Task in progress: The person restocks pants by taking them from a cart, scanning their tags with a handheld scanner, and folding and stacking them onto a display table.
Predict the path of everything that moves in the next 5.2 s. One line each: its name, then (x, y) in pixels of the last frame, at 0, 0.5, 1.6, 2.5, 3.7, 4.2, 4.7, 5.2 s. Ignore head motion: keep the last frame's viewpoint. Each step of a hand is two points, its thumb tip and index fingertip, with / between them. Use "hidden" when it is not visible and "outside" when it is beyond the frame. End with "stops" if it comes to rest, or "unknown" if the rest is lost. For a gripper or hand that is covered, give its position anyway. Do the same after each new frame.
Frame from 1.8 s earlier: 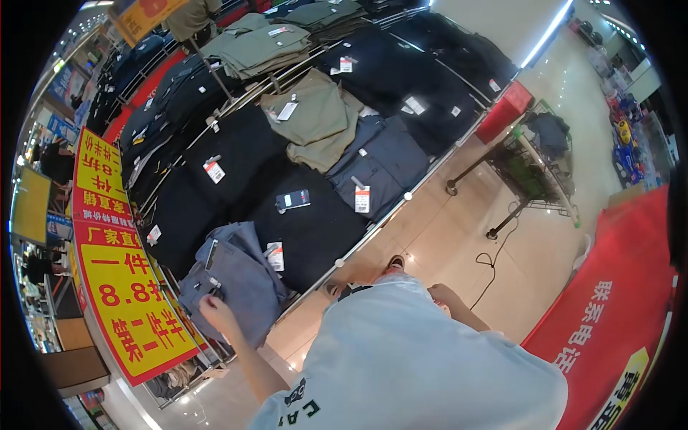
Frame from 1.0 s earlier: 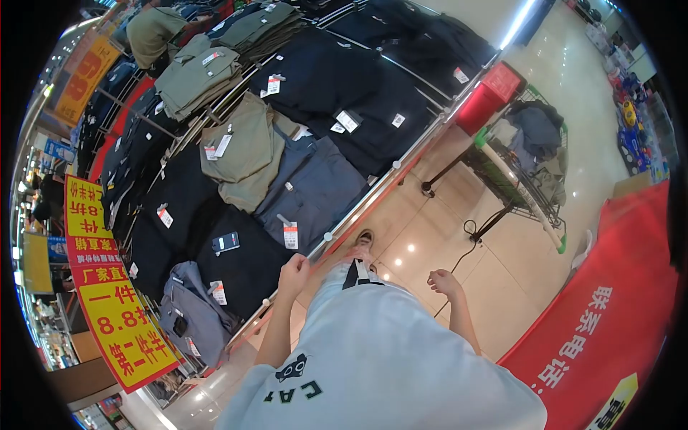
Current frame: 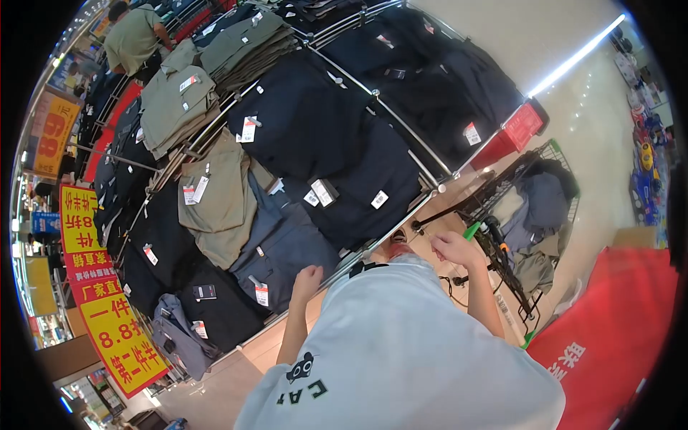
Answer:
left hand: (321, 268)/(318, 275) (326, 264)/(325, 274) (324, 266)/(324, 274) (337, 286)/(337, 296) (342, 303)/(345, 300) (339, 300)/(341, 301) (341, 249)/(340, 263) (338, 177)/(318, 165)
right hand: (432, 239)/(436, 252) (454, 202)/(453, 211) (436, 259)/(420, 263) (417, 250)/(418, 251) (415, 261)/(423, 255) (414, 257)/(418, 254) (404, 237)/(404, 234) (417, 241)/(414, 238)

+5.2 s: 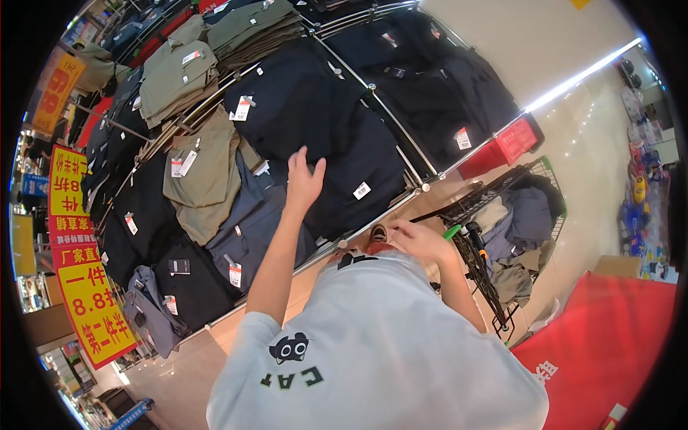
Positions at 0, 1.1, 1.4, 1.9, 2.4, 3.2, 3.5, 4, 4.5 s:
black folded pants: (349, 181) (349, 181) (349, 181) (349, 181) (339, 167) (337, 158) (330, 158) (335, 168) (334, 186)
left hand: (322, 162)/(305, 147) (321, 120)/(311, 111) (321, 129)/(311, 118) (270, 116)/(264, 115) (362, 186)/(347, 163) (310, 180)/(329, 181) (280, 185)/(312, 171) (264, 163)/(271, 156) (268, 181)/(280, 182)
right hand: (394, 232)/(392, 230) (404, 169)/(397, 166) (367, 146)/(364, 145) (346, 152)/(344, 152) (364, 165)/(353, 169) (358, 147)/(345, 148) (355, 147)/(343, 147) (361, 153)/(349, 152) (355, 169)/(347, 169)

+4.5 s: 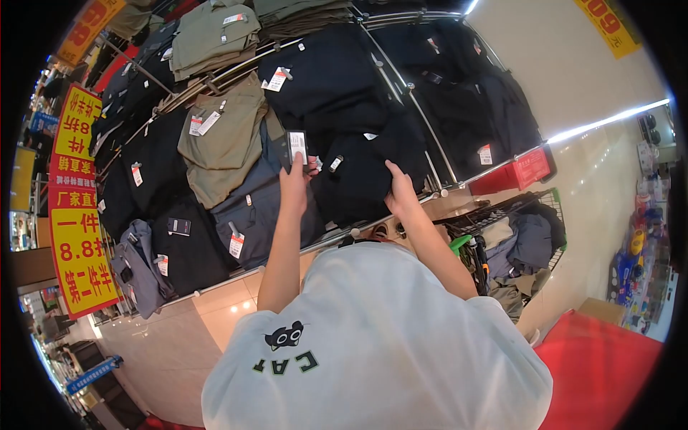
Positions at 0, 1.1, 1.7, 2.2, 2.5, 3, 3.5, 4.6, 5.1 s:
black folded pants: (357, 174) (364, 144) (320, 55) (320, 80) stops
shopping cart with green trim: (512, 249) (512, 249) (512, 249) (512, 249) (512, 249) (512, 249) (502, 263) (481, 286) (454, 292)
left hand: (298, 154)/(309, 157) (342, 132)/(349, 135) (296, 72)/(296, 83) (271, 206)/(280, 208) (290, 178)/(299, 182) (288, 208)/(296, 212) (282, 234)/(287, 240) (286, 260)/(283, 260) (275, 260)/(277, 259)
right hand: (388, 160)/(379, 159) (384, 118)/(376, 119) (346, 62)/(347, 67) (343, 79)/(343, 84) (339, 80)/(339, 84) (369, 106)/(363, 111) (455, 281)/(465, 282) (411, 300)/(419, 304) (368, 308)/(379, 314)

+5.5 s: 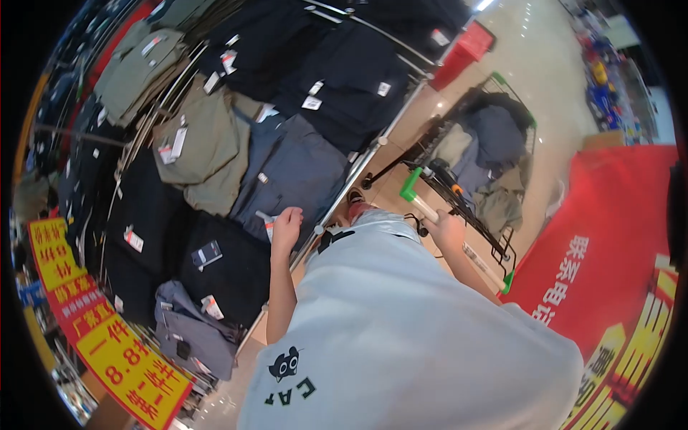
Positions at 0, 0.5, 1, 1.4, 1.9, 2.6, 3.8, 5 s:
dark gray pants with white lining: (497, 137) (497, 137) (508, 137) (512, 140) (508, 137) (511, 161) (340, 225) (328, 224)
left hand: (297, 210)/(302, 212) (315, 199)/(315, 203) (344, 204)/(336, 210) (341, 207)/(334, 215) (344, 206)/(337, 213) (344, 196)/(340, 197) (331, 222)/(346, 206) (297, 208)/(299, 190)
right hand: (426, 222)/(437, 223) (450, 212)/(451, 214) (485, 144)/(510, 149) (495, 149)/(497, 152) (489, 146)/(513, 154) (537, 159)/(527, 155) (357, 165)/(337, 164) (425, 159)/(361, 146)

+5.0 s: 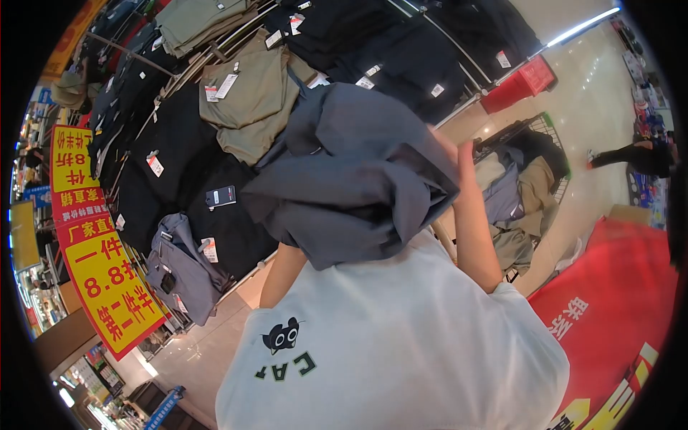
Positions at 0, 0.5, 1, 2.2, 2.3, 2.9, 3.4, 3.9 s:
dark gray pants with white lining: (353, 177) (344, 198) (335, 191) (268, 169) (277, 164) (312, 163) (299, 156) (285, 157)
left hand: (325, 165)/(332, 150) (327, 149)/(328, 134) (279, 139)/(287, 125) (237, 182)/(264, 161) (256, 181)/(277, 163) (272, 176)/(289, 149) (249, 181)/(255, 149) (259, 173)/(269, 149)
right hand: (462, 151)/(404, 125) (358, 193)/(354, 171) (378, 171)/(358, 182) (291, 189)/(264, 171) (291, 207)/(271, 184) (323, 150)/(323, 136) (341, 127)/(326, 131) (375, 141)/(368, 150)

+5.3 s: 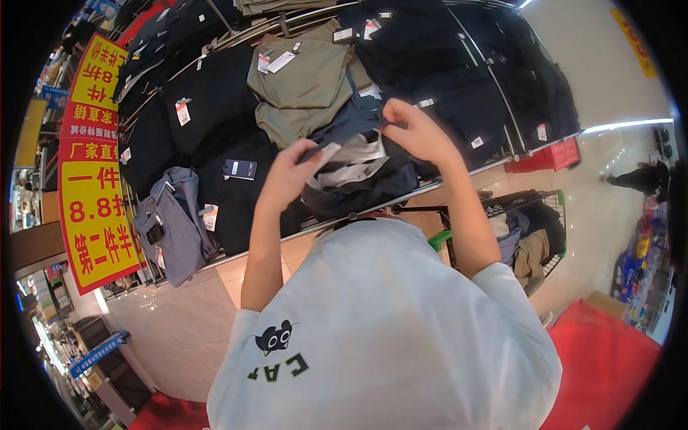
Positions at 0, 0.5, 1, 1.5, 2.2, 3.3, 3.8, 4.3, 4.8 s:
dark gray pants with white lining: (355, 177) (341, 159) (370, 142) (332, 160) (330, 159) (393, 141) (354, 137) (343, 148) (339, 150)
left hand: (322, 156)/(323, 149) (317, 119)/(322, 112) (293, 173)/(289, 165) (233, 113)/(238, 112) (279, 118)/(271, 123) (351, 146)/(338, 122) (249, 112)/(241, 101) (237, 124)/(247, 121) (287, 87)/(286, 75)
right hand: (381, 129)/(394, 126) (352, 128)/(349, 119) (429, 81)/(422, 63) (411, 122)/(419, 125) (374, 104)/(373, 106) (467, 101)/(461, 75) (449, 140)/(449, 102) (432, 119)/(430, 120) (408, 152)/(414, 135)

